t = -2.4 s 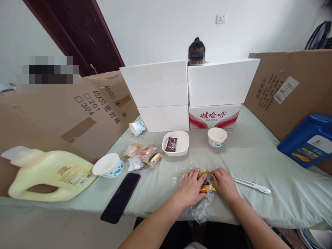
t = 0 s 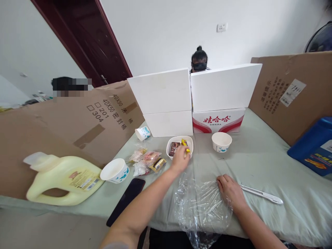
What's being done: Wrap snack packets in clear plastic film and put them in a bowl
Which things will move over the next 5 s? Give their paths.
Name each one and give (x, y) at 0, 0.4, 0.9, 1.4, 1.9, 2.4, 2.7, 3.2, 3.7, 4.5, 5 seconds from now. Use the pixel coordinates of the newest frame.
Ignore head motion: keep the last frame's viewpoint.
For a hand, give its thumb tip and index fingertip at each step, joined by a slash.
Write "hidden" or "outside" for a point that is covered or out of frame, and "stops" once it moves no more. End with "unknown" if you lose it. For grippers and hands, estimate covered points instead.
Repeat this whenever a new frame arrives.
clear plastic film sheet: (202, 206) (203, 206) (196, 202) (204, 203) (199, 192) (200, 188) (201, 189) (202, 188) (197, 185) (202, 198) (203, 193)
left hand: (189, 154)/(189, 150) (197, 209)/(197, 185) (179, 179)/(179, 169) (170, 230)/(179, 233) (176, 179)/(178, 178) (175, 179)/(176, 169) (174, 180)/(179, 175) (177, 179)/(181, 171) (196, 186)/(198, 174) (180, 221)/(183, 206) (174, 188)/(176, 190)
right hand: (218, 180)/(217, 182) (234, 176)/(230, 173) (221, 236)/(214, 197) (241, 240)/(232, 234) (223, 187)/(219, 184) (224, 180)/(222, 174) (228, 180)/(227, 175) (227, 177)/(227, 174) (200, 193)/(199, 177) (236, 224)/(227, 218) (234, 195)/(231, 192)

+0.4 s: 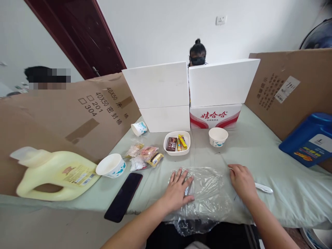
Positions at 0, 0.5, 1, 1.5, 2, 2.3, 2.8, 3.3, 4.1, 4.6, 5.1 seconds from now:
clear plastic film sheet: (200, 196) (193, 193) (200, 194) (196, 184) (197, 180) (198, 182) (199, 181) (194, 178) (199, 189) (200, 185) (199, 185)
left hand: (194, 200)/(194, 178) (177, 172)/(177, 163) (168, 220)/(176, 222) (173, 173)/(176, 171) (173, 173)/(173, 163) (171, 173)/(176, 168) (174, 173)/(178, 165) (193, 179)/(195, 167) (177, 211)/(180, 197) (172, 181)/(173, 183) (177, 176)/(178, 169)
right hand: (229, 169)/(226, 166) (216, 223)/(210, 188) (235, 226)/(226, 220) (219, 179)/(215, 176) (220, 172)/(218, 167) (224, 172)/(222, 168) (222, 170)/(222, 167) (197, 185)/(196, 170) (231, 212)/(222, 206) (229, 186)/(226, 183) (219, 181)/(219, 173)

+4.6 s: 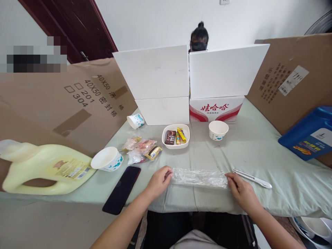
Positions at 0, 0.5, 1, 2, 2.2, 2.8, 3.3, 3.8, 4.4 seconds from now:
left hand: (170, 175)/(172, 176) (176, 170)/(177, 163) (181, 182)/(177, 167) (208, 216)/(212, 197) (208, 213)/(210, 192) (199, 172)/(199, 173) (199, 173)/(204, 173) (199, 173)/(205, 171) (202, 178)/(205, 173)
right hand: (229, 179)/(225, 177) (218, 174)/(219, 167) (216, 200)/(219, 176) (203, 166)/(202, 159) (200, 166)/(198, 160) (201, 166)/(198, 160) (208, 179)/(207, 172) (215, 186)/(213, 180) (214, 211)/(204, 199)

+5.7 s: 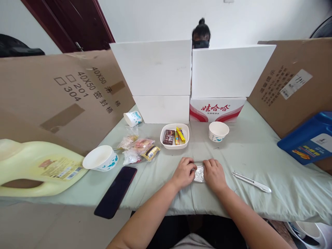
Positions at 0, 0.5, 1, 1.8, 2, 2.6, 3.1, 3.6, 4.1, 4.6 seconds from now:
bunch of pink snack packets: (144, 145) (144, 145) (144, 145) (144, 145) (143, 146) (183, 161) (195, 179) (197, 180) (194, 179) (196, 182)
clear plastic film sheet: (144, 145) (144, 145) (144, 145) (144, 145) (143, 146) (184, 161) (195, 177) (197, 180) (190, 178) (195, 181)
white utility knife: (252, 183) (252, 183) (252, 183) (252, 183) (252, 187) (251, 184) (208, 179) (244, 184) (254, 192) (254, 192)
left hand: (192, 171)/(198, 170) (188, 167)/(193, 165) (190, 168)/(194, 166) (161, 162)/(164, 151) (144, 154)/(143, 140) (177, 156)/(173, 150) (188, 174)/(189, 168) (188, 173)/(189, 172) (169, 171)/(166, 169) (186, 182)/(189, 179)
right hand: (206, 165)/(204, 165) (205, 180)/(199, 179) (208, 127)/(210, 124) (239, 178)/(237, 171) (248, 190)/(245, 178) (249, 189)/(246, 178) (212, 183)/(205, 176) (244, 187)/(241, 182) (219, 180)/(218, 177) (212, 186)/(207, 176)

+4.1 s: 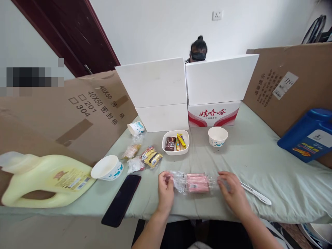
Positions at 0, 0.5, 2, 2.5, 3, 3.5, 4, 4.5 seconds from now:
bunch of pink snack packets: (197, 183) (198, 185) (181, 156) (183, 149) (184, 143) (185, 138) stops
clear plastic film sheet: (192, 183) (197, 184) (193, 196) (193, 197) (192, 197) (192, 190) (192, 188) (194, 188)
left hand: (171, 176)/(168, 174) (187, 186)/(191, 182) (186, 160)/(182, 148) unknown
right hand: (220, 182)/(219, 180) (213, 188)/(208, 179) (215, 181)/(210, 176) (215, 181)/(210, 177) (214, 181)/(210, 176) (215, 183)/(211, 177) (198, 185)/(198, 166) (214, 185)/(210, 173)

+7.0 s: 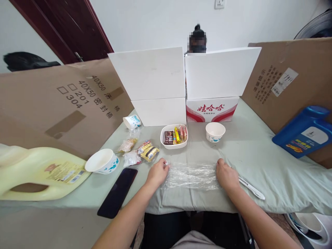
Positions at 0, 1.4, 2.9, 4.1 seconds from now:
clear plastic film sheet: (191, 176) (194, 177) (190, 169) (198, 177)
left hand: (167, 166)/(167, 164) (165, 190)/(170, 192) (194, 187)/(190, 167) (204, 213)/(199, 180)
right hand: (219, 164)/(219, 166) (227, 194)/(221, 191) (197, 186)/(194, 167) (199, 167)/(197, 169)

